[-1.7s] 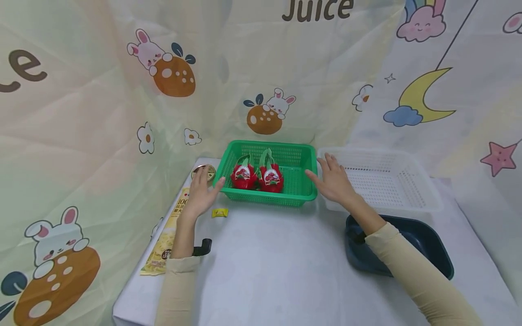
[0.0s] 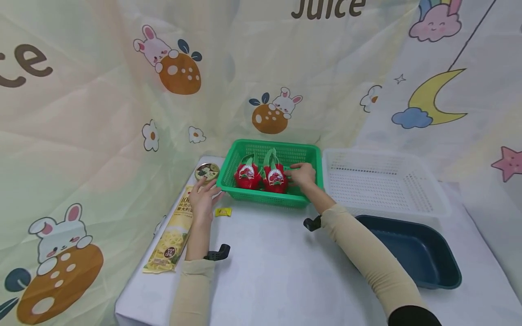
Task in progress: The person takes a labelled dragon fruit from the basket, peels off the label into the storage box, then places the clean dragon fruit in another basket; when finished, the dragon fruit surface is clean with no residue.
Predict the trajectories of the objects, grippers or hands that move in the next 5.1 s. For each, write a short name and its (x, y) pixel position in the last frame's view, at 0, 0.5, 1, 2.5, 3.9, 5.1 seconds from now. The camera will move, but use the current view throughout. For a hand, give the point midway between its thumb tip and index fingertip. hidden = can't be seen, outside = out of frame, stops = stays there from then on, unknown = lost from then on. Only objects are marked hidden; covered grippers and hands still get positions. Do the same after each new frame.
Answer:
red dragon fruit: (276, 179) (277, 179) (277, 179) (281, 171) (297, 215) (297, 247)
red and white sticker label: (276, 177) (278, 178) (279, 179) (285, 169) (307, 218) (304, 251)
right hand: (290, 170) (293, 170) (292, 172) (301, 161) (323, 207) (320, 241)

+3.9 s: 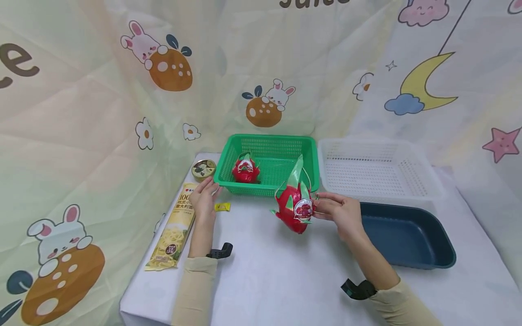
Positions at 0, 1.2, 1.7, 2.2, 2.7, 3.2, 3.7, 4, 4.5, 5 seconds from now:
red dragon fruit: (294, 206) (295, 238) (294, 243) (294, 236) stops
red and white sticker label: (303, 209) (302, 241) (301, 245) (299, 234) stops
left hand: (215, 180) (215, 181) (215, 180) (215, 181) (215, 181) (215, 182) (245, 187) (267, 196) (283, 203) (287, 208)
right hand: (319, 197) (318, 231) (317, 235) (316, 228) (314, 227) (319, 219) (317, 217) (314, 220) (311, 222) (309, 223)

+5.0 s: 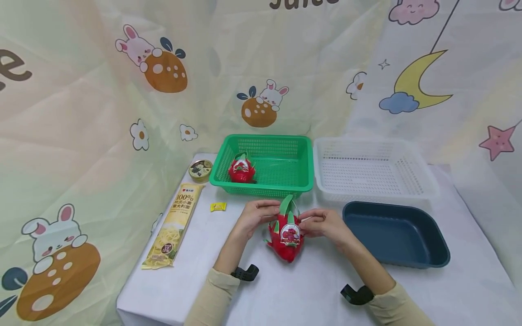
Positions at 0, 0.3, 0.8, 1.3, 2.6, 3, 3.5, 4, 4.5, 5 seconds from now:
red and white sticker label: (290, 235) (288, 236) (290, 236) (290, 235) (296, 223) (304, 214) (315, 209) (334, 208) (347, 210) (357, 216)
right hand: (302, 223) (299, 225) (298, 225) (298, 227) (303, 218) (313, 208) (325, 204) (344, 203) (355, 204) (361, 208)

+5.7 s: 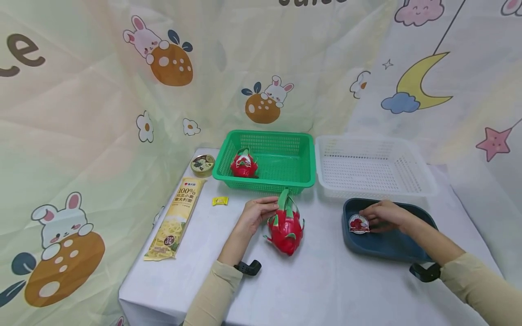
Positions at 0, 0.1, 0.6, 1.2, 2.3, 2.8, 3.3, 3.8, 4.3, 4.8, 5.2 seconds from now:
red dragon fruit: (285, 230) (286, 230) (285, 230) (284, 229) (285, 230) (286, 230) (285, 230) (286, 228) (288, 231) (294, 234) (302, 234)
right hand: (364, 216) (365, 217) (365, 219) (363, 222) (361, 208) (337, 206) (311, 216) (307, 219) (309, 219) (313, 224) (321, 224)

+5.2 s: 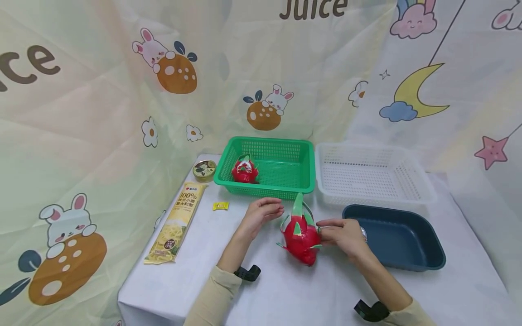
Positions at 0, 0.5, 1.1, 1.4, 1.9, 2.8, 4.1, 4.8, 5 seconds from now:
red dragon fruit: (301, 238) (316, 242) (333, 218) (340, 205) (344, 188) (342, 171) (340, 180) stops
left hand: (282, 204) (286, 201) (295, 196) (305, 196) (315, 197) (323, 194) (326, 193) (322, 196) (319, 197)
right hand: (321, 229) (338, 232) (357, 208) (364, 194) (368, 179) (365, 162) (355, 169) (355, 166) (354, 162)

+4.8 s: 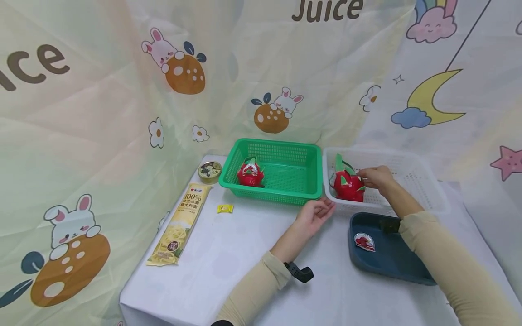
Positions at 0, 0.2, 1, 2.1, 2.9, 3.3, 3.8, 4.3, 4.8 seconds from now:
red dragon fruit: (250, 174) (250, 174) (250, 174) (250, 174) (250, 174) (251, 174) (253, 174) (256, 174) (261, 170)
left hand: (330, 203) (327, 203) (301, 197) (233, 187) (220, 190) (222, 186) stops
right hand: (364, 172) (363, 168) (335, 154) (277, 164) (266, 171) (266, 171) (269, 167) (270, 168) (277, 161)

